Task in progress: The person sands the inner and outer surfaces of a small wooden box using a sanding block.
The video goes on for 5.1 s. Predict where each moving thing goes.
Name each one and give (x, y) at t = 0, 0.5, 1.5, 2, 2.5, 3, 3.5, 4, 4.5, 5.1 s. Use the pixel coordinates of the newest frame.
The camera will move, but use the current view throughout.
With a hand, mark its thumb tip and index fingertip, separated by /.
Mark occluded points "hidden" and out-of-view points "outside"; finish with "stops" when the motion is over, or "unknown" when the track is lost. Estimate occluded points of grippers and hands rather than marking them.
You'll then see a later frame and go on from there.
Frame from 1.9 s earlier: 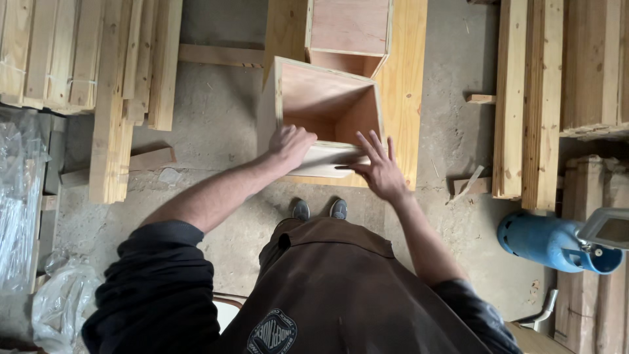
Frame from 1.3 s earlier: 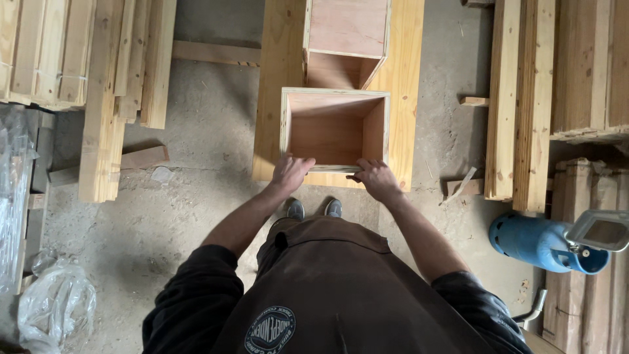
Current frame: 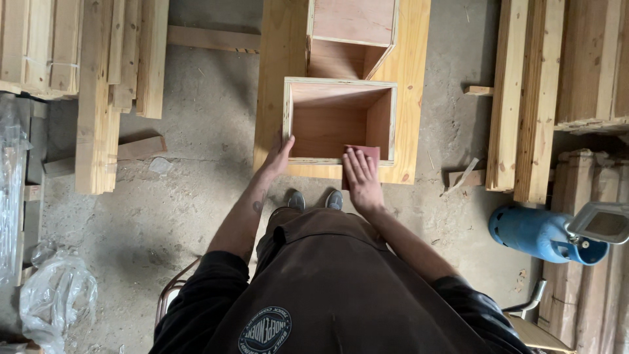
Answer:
reddish sanding block: (361, 162) (363, 166) (311, 161) (326, 157) (337, 159) (404, 143) (391, 139) (391, 126) (393, 104) (394, 124)
left hand: (297, 133)/(283, 128) (291, 128)/(283, 128) (292, 123)/(282, 123) (291, 123)/(280, 112) (290, 124)/(279, 115) (304, 136)/(282, 119) stops
right hand: (353, 180)/(343, 155) (363, 183)/(347, 160) (306, 175)/(290, 159) (319, 172)/(308, 151) (329, 174)/(318, 154) (391, 157)/(388, 138) (390, 131)/(389, 122) (381, 129)/(401, 112) (390, 104)/(398, 84) (391, 114)/(392, 107)

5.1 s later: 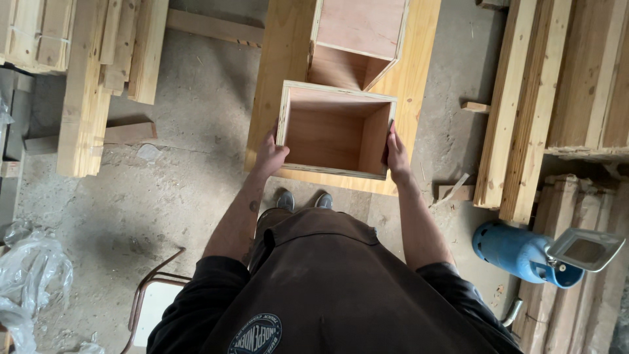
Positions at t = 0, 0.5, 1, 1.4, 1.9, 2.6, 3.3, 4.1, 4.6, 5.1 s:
reddish sanding block: (389, 140) (389, 144) (393, 122) (392, 145) (390, 141) (389, 140) (392, 136) (398, 113) (396, 110) (397, 108)
left hand: (291, 148)/(281, 123) (294, 138)/(281, 122) (283, 143)/(275, 138) (280, 145)/(274, 129) (282, 145)/(274, 126) (281, 143)/(274, 134) (280, 147)/(275, 143) (281, 145)/(275, 125) stops
right hand: (388, 130)/(389, 123) (383, 142)/(394, 126) (390, 115)/(403, 98) (386, 144)/(396, 126) (386, 145)/(400, 124) (385, 132)/(398, 127) (387, 128)/(410, 116) (394, 104)/(415, 94) (392, 100)/(411, 92) (394, 97)/(411, 92)

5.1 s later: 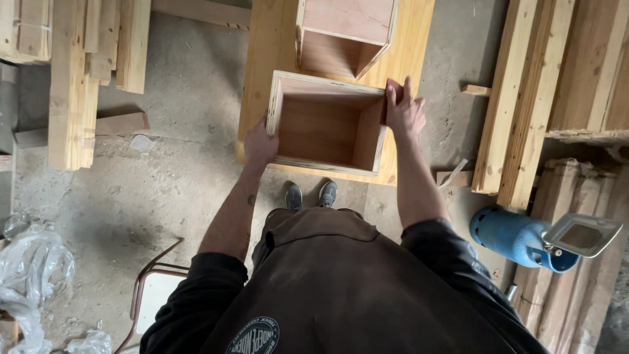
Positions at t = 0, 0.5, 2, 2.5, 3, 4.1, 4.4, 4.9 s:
reddish sanding block: (393, 94) (393, 97) (384, 149) (385, 150) (383, 140) stops
left hand: (274, 137)/(268, 113) (274, 137)/(268, 112) (275, 137)/(270, 130) (276, 138)/(271, 129) (275, 138)/(270, 124) (275, 139)/(271, 127) stops
right hand: (390, 83)/(408, 77) (388, 87)/(406, 81) (379, 144)/(393, 135) (380, 145)/(395, 136) (379, 135)/(396, 125) (378, 131)/(403, 116) (381, 134)/(402, 121) (380, 137)/(399, 125)

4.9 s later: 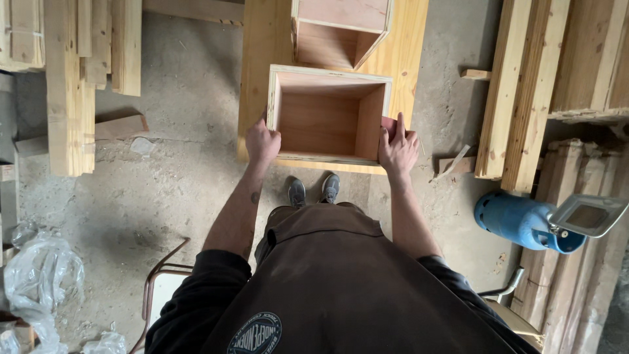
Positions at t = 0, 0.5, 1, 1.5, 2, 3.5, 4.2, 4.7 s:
reddish sanding block: (388, 129) (391, 128) (393, 128) (389, 140) (390, 143) (396, 81) (391, 120) (393, 116)
left hand: (276, 134)/(270, 125) (275, 133)/(269, 109) (276, 133)/(269, 111) (276, 134)/(271, 124) (278, 134)/(271, 120) (276, 134)/(268, 112) stops
right hand: (383, 128)/(401, 115) (390, 121)/(408, 110) (388, 119)/(404, 119) (386, 132)/(401, 129) (387, 136)/(401, 133) (392, 70)/(401, 76) (387, 110)/(395, 113) (389, 109)/(396, 113)

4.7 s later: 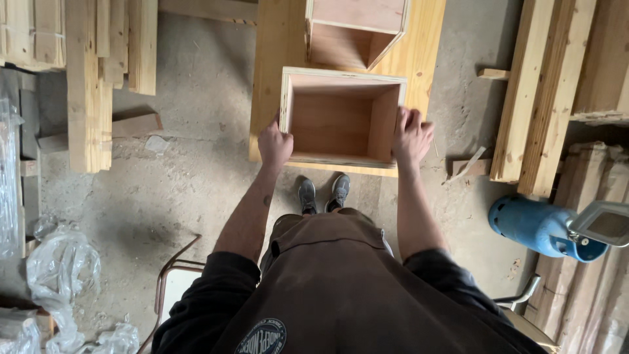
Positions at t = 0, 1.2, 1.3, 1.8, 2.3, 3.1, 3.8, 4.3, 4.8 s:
reddish sanding block: (407, 118) (402, 140) (405, 128) (403, 127) (405, 115) (405, 82) (405, 79) (403, 111) (401, 147)
right hand: (403, 111)/(410, 114) (399, 134)/(408, 133) (402, 120)/(412, 120) (398, 118)/(410, 118) (400, 100)/(407, 104) (401, 65)/(403, 73) (398, 64)/(403, 68) (399, 97)/(401, 100) (397, 134)/(398, 134)

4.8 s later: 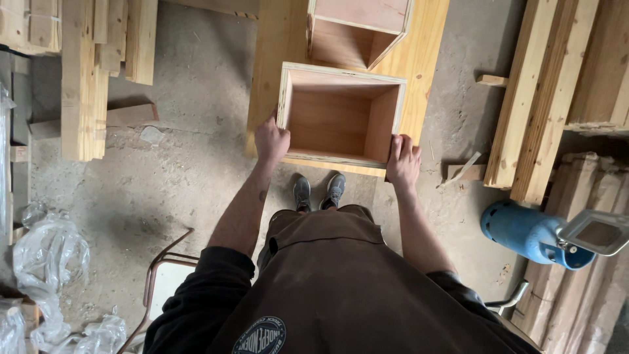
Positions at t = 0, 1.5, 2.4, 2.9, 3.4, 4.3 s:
reddish sanding block: (397, 148) (401, 103) (406, 80) (403, 89) (395, 136) (405, 81)
right hand: (394, 135)/(395, 135) (399, 87)/(398, 90) (405, 63)/(404, 71) (402, 77)/(404, 84) (394, 123)/(393, 126) (401, 67)/(405, 71)

